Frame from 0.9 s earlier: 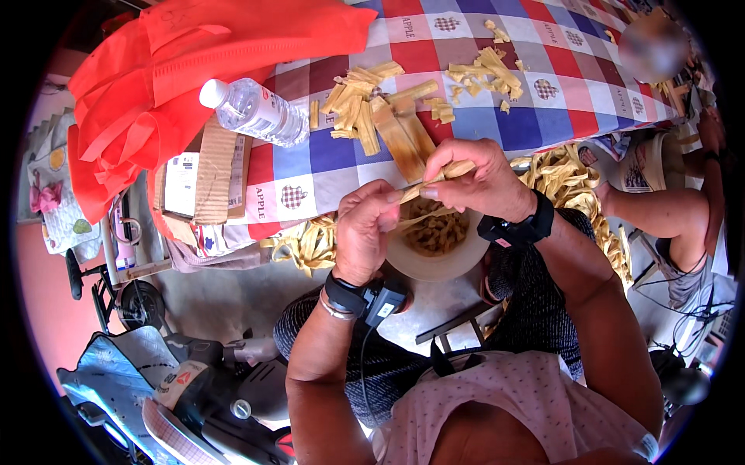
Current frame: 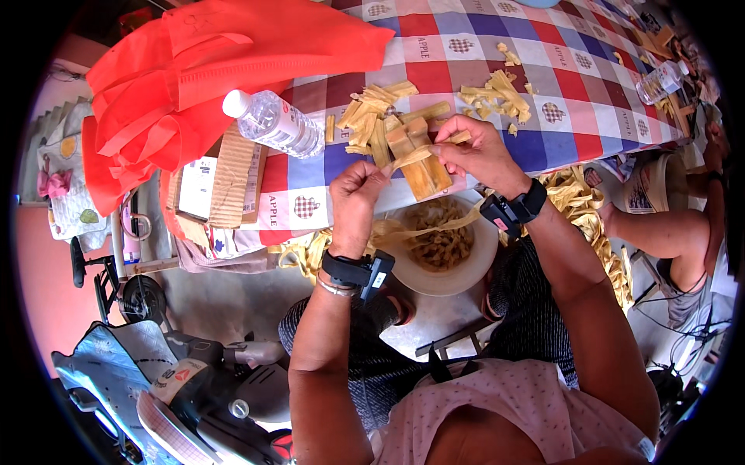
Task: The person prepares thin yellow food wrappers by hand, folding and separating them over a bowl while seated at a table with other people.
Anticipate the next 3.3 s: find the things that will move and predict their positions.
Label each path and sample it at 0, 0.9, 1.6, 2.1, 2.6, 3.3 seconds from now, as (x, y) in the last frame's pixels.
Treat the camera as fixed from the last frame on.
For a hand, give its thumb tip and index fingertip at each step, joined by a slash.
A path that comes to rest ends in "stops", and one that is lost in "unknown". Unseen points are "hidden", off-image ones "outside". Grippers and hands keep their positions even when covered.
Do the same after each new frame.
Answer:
long yellow tofu skin strip: (417, 156) (414, 234) (383, 220) (410, 235) (407, 229) (428, 230)
left hand: (385, 171)/(385, 187) (396, 245)/(395, 250) (388, 221)/(384, 220) (407, 238)/(402, 229) (405, 240)/(400, 229) (418, 240)/(418, 226)
right hand: (435, 152)/(440, 147) (422, 225)/(443, 224) (418, 243)/(387, 214) (426, 227)/(410, 220) (424, 227)/(411, 210) (436, 249)/(441, 232)

